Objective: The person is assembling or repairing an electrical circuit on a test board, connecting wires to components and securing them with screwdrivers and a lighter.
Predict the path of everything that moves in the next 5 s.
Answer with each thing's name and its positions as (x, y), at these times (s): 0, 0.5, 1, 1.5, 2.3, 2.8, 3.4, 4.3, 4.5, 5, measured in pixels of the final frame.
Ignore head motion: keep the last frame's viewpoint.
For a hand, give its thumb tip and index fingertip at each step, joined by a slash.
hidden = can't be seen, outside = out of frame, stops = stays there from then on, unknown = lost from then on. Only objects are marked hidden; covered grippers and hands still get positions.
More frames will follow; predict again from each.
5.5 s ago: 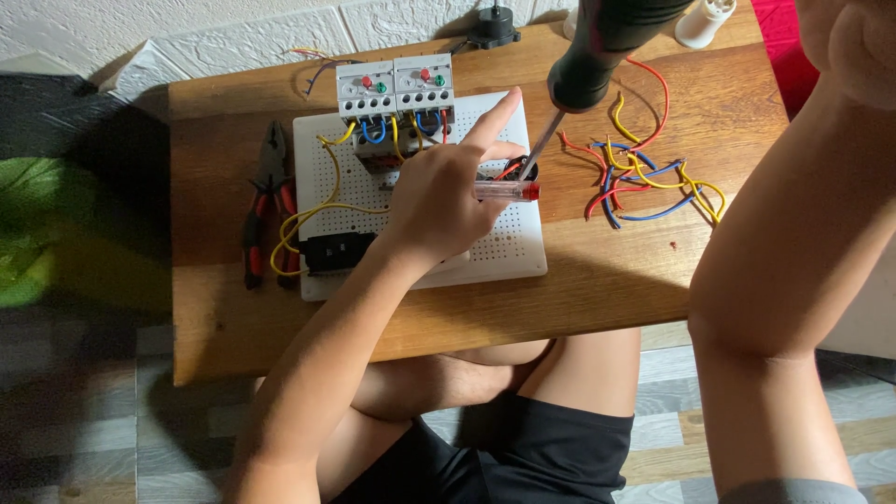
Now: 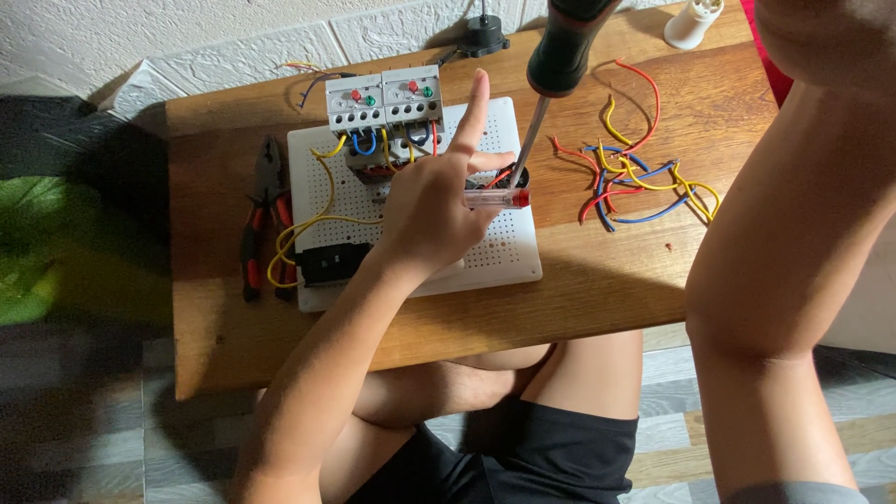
green-handled screwdriver: hidden hidden (612, 124) (594, 153) (535, 161) stops
clear tester screwdriver with red cap: (473, 199) (470, 199) (476, 201) (479, 203) (453, 197) (443, 186) (448, 182) (453, 183) (452, 184) (465, 199)
round black lamp socket: (514, 176) (512, 177) (511, 180) (518, 178) (519, 155) (516, 146) (529, 148) (506, 182) stops
left hand: (482, 197)/(512, 156) (473, 195)/(469, 73) (484, 196)/(473, 75) (489, 201)/(481, 82) (485, 185)/(503, 185) (470, 178)/(481, 157) (453, 182)/(469, 159) (455, 184)/(473, 156) (455, 184)/(471, 159) (477, 178)/(489, 179)

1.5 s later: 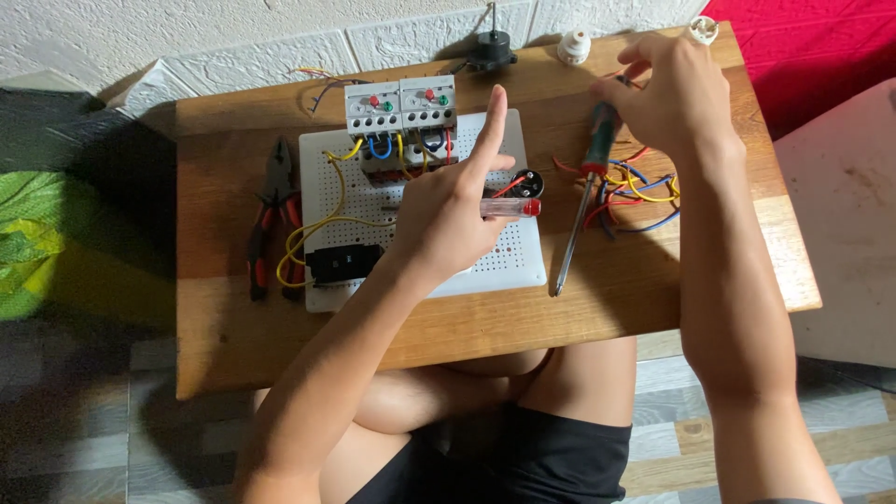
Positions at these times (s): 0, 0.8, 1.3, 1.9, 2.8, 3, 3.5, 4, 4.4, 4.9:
green-handled screwdriver: (595, 165) (549, 169) stops
clear tester screwdriver with red cap: (489, 207) (466, 200) (459, 189) (463, 185) (467, 187) (466, 187) (478, 202) (465, 191) stops
round black lamp socket: (526, 185) (526, 164) (524, 154) (536, 157) (515, 188) stops
left hand: (496, 207)/(498, 93) (497, 190)/(515, 189) (483, 182)/(497, 162) (466, 186)/(484, 163) (468, 187)/(488, 162) (468, 188)/(486, 164) (490, 183)/(501, 184) (484, 185)/(498, 180) (472, 192)/(496, 176) (482, 189)/(490, 181)
right hand: (601, 87)/(626, 63) (528, 199)/(516, 156) (527, 195)/(519, 132) (524, 189)/(512, 158) (514, 161)/(510, 155) (519, 163)/(510, 159) (521, 177)/(516, 181) (522, 171)/(515, 161) (512, 168)/(501, 160) (524, 184)/(506, 150)

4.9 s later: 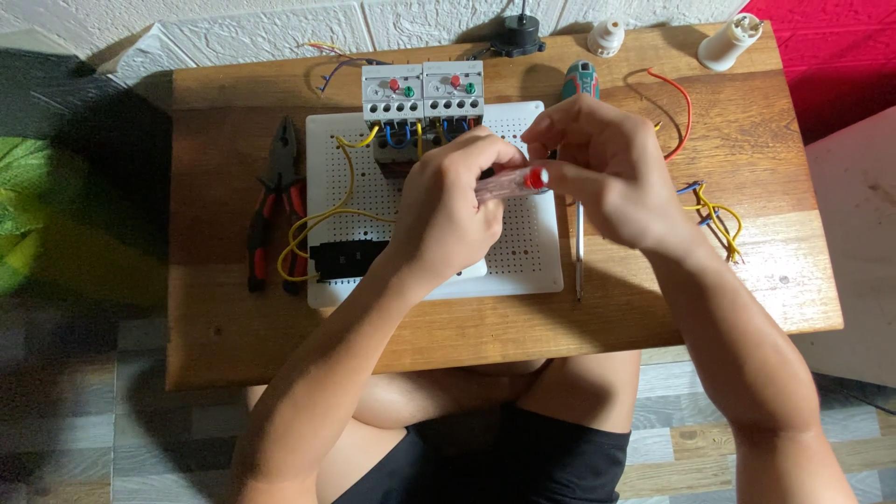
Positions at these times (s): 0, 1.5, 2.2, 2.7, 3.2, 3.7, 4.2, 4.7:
round black lamp socket: (540, 183) (540, 183) (540, 183) (540, 183) (540, 183) (540, 183) (545, 166) (550, 152)
right hand: (549, 179)/(532, 140) (540, 147)/(532, 160) (546, 158)/(533, 169) (541, 152)/(532, 163) (537, 146)/(531, 160) (544, 150)/(543, 158) (551, 191)/(545, 171) (559, 191)/(552, 140)

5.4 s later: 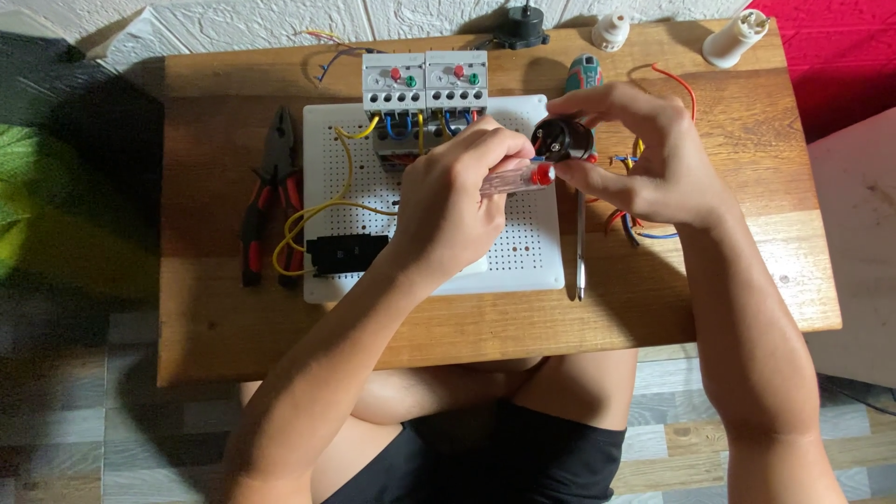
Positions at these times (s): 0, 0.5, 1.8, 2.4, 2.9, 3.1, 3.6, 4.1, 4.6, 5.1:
clear tester screwdriver with red cap: (498, 182) (502, 181) (502, 186) (504, 187) (495, 181) (494, 181) (505, 190) (510, 201) (494, 200) (499, 200)
round black lamp socket: (561, 139) (559, 145) (556, 148) (552, 149) (548, 148) (545, 150) (537, 168) (539, 171) (536, 169) (531, 170)
left hand: (507, 166)/(521, 162) (507, 168)/(521, 167) (508, 174)/(518, 172) (508, 172)/(525, 165) (510, 172)/(514, 173) (513, 168)/(515, 172) (508, 176)/(525, 190) (515, 176)/(540, 162) (515, 177)/(535, 139) (516, 172)/(510, 183)
right hand: (566, 177)/(553, 113) (570, 180)/(550, 123) (570, 184)/(553, 128) (571, 184)/(551, 126) (566, 187)/(555, 131) (550, 193)/(542, 130) (531, 206)/(522, 156) (535, 198)/(528, 155) stops

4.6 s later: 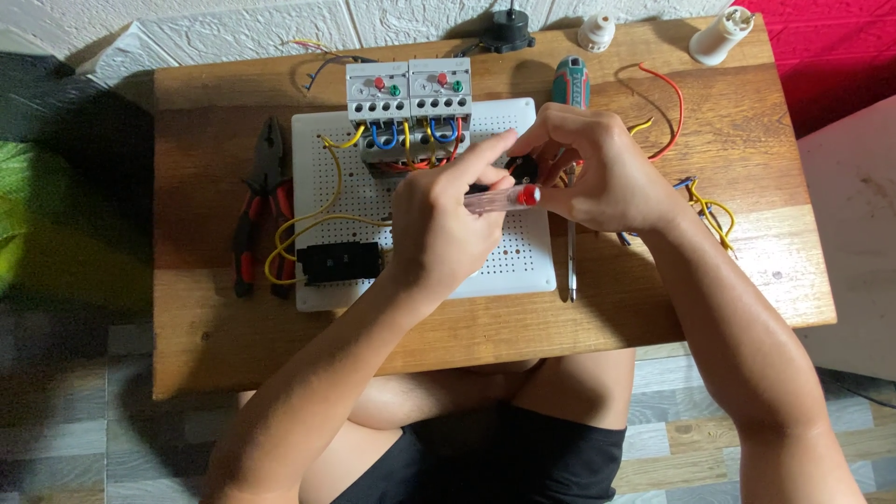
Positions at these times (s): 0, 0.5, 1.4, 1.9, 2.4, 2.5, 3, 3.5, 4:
green-handled screwdriver: (571, 161) (571, 161) (571, 161) (571, 161) (571, 161) (571, 161) (571, 161) (576, 149) (695, 62)
clear tester screwdriver with red cap: (482, 202) (487, 201) (497, 219) (494, 220) (496, 215) (496, 218) (498, 209) (503, 214) (511, 218)
left hand: (502, 178)/(519, 140) (503, 173)/(497, 184) (480, 198)/(497, 195) (517, 195)/(503, 195) (520, 195)/(501, 197) (522, 195)/(501, 198) (520, 194)/(502, 194) (517, 190)/(504, 191) (500, 197)/(507, 190)
right hand: (517, 199)/(513, 153) (521, 196)/(511, 153) (519, 205)/(511, 155) (512, 207)/(511, 150) (536, 201)/(517, 159) (535, 202)/(517, 158) (567, 150)/(558, 128) (573, 128)/(593, 69) (767, 8)/outside

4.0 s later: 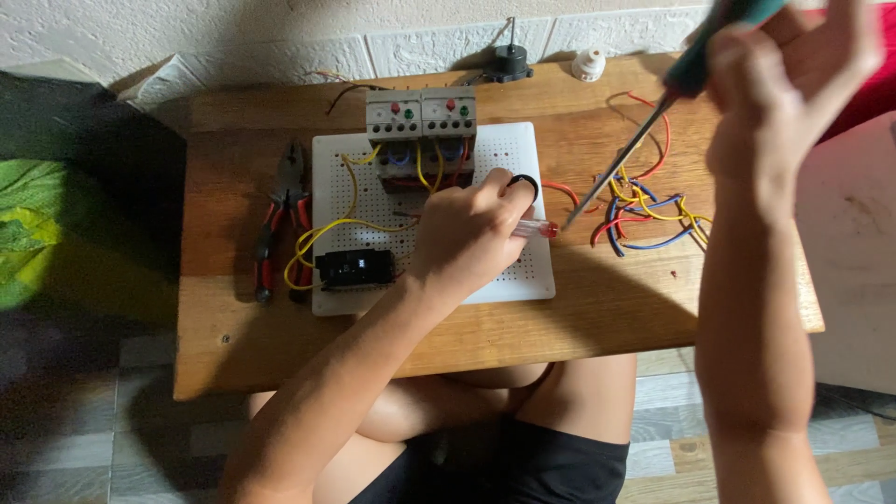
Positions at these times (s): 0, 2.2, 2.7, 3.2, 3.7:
green-handled screwdriver: (675, 90) hidden (584, 89) (586, 102) (595, 95)
clear tester screwdriver with red cap: (515, 227) (523, 253) stops
left hand: (506, 207)/(512, 201) (532, 208)/(515, 199) (534, 201)/(516, 201) stops

